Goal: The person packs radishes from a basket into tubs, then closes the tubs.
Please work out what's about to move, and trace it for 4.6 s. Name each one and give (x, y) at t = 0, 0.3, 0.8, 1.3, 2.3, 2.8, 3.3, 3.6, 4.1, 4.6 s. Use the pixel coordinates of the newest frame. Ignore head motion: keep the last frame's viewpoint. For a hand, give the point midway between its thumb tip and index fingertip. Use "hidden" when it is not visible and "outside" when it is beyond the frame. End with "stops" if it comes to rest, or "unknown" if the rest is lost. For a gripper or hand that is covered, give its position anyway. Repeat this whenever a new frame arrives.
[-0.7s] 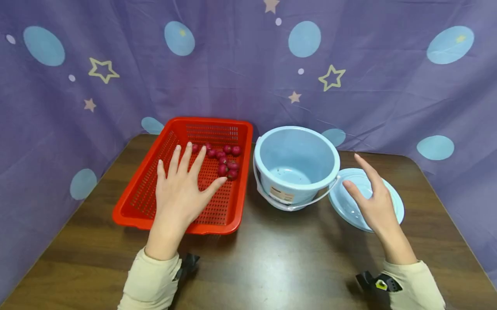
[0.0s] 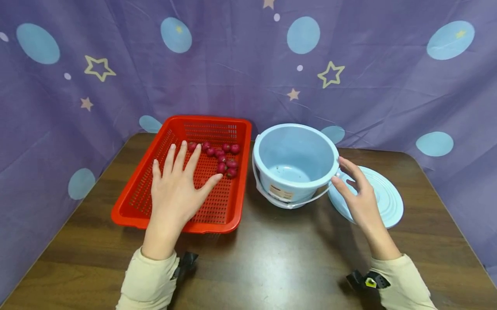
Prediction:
right hand: (331, 166) (328, 161) (323, 155) stops

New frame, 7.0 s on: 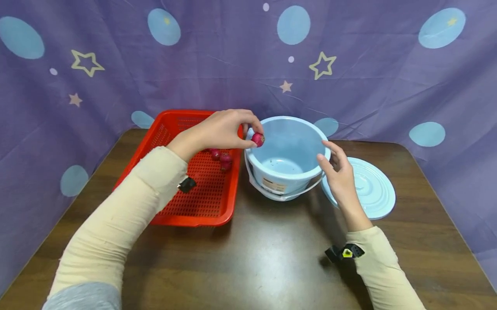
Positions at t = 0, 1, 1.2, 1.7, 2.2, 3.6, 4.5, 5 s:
red radish: (258, 139) (266, 162) stops
red radish: (225, 166) (225, 166) (225, 166) (225, 166) (225, 166) (226, 166) (223, 148) (232, 137)
left hand: (253, 140) (238, 138) (231, 139) (224, 152) (223, 165) (222, 166) (219, 149) (229, 138)

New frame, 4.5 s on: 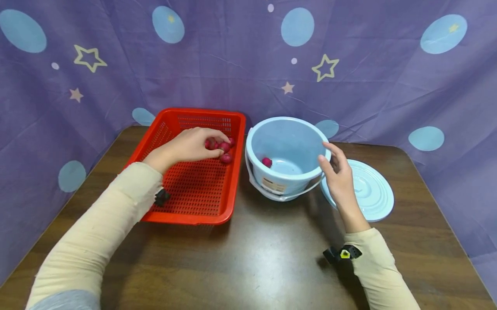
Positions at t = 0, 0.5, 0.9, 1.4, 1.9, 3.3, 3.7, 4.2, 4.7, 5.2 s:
red radish: (224, 147) (234, 136) (249, 132) (268, 144) (279, 153) (286, 169) stops
left hand: (220, 148) (231, 138) (245, 133) (266, 145) (277, 154) (235, 129) (226, 136) (226, 149) (224, 158) (223, 158)

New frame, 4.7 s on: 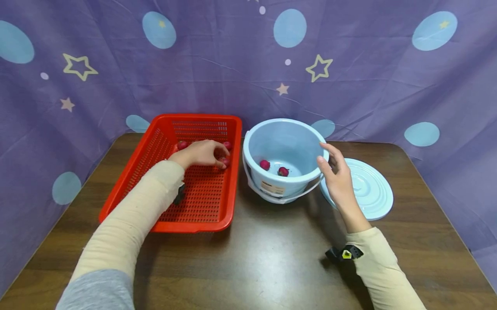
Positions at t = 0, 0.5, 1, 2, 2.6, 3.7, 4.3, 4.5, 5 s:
red radish: (224, 162) (223, 161) (222, 148) (234, 134) (257, 136) (262, 153) (268, 167) (269, 171) (269, 171)
left hand: (221, 162) (220, 162) (218, 150) (232, 137) (254, 139) (260, 150) (244, 132) (235, 127) (220, 131)

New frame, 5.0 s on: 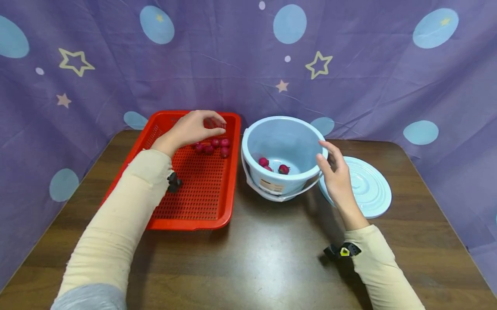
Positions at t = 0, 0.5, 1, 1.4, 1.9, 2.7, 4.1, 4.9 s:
red radish: (224, 152) (224, 152) (224, 152) (224, 152) (224, 152) (223, 144) (252, 137) (264, 154)
left hand: (219, 128) (222, 143) (221, 149) (220, 152) (220, 152) (219, 144) (247, 138) (260, 154)

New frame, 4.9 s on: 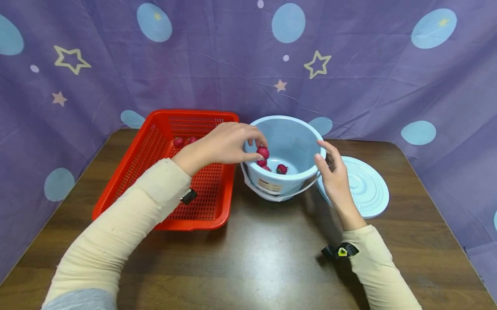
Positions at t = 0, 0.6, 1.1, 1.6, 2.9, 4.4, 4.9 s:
red radish: (262, 153) (277, 159) (290, 164) stops
red radish: hidden hidden hidden (207, 148) (207, 149) (209, 140) (218, 138)
left hand: (258, 154) (253, 146) (237, 133) (216, 126) (203, 147) (206, 141) (215, 137)

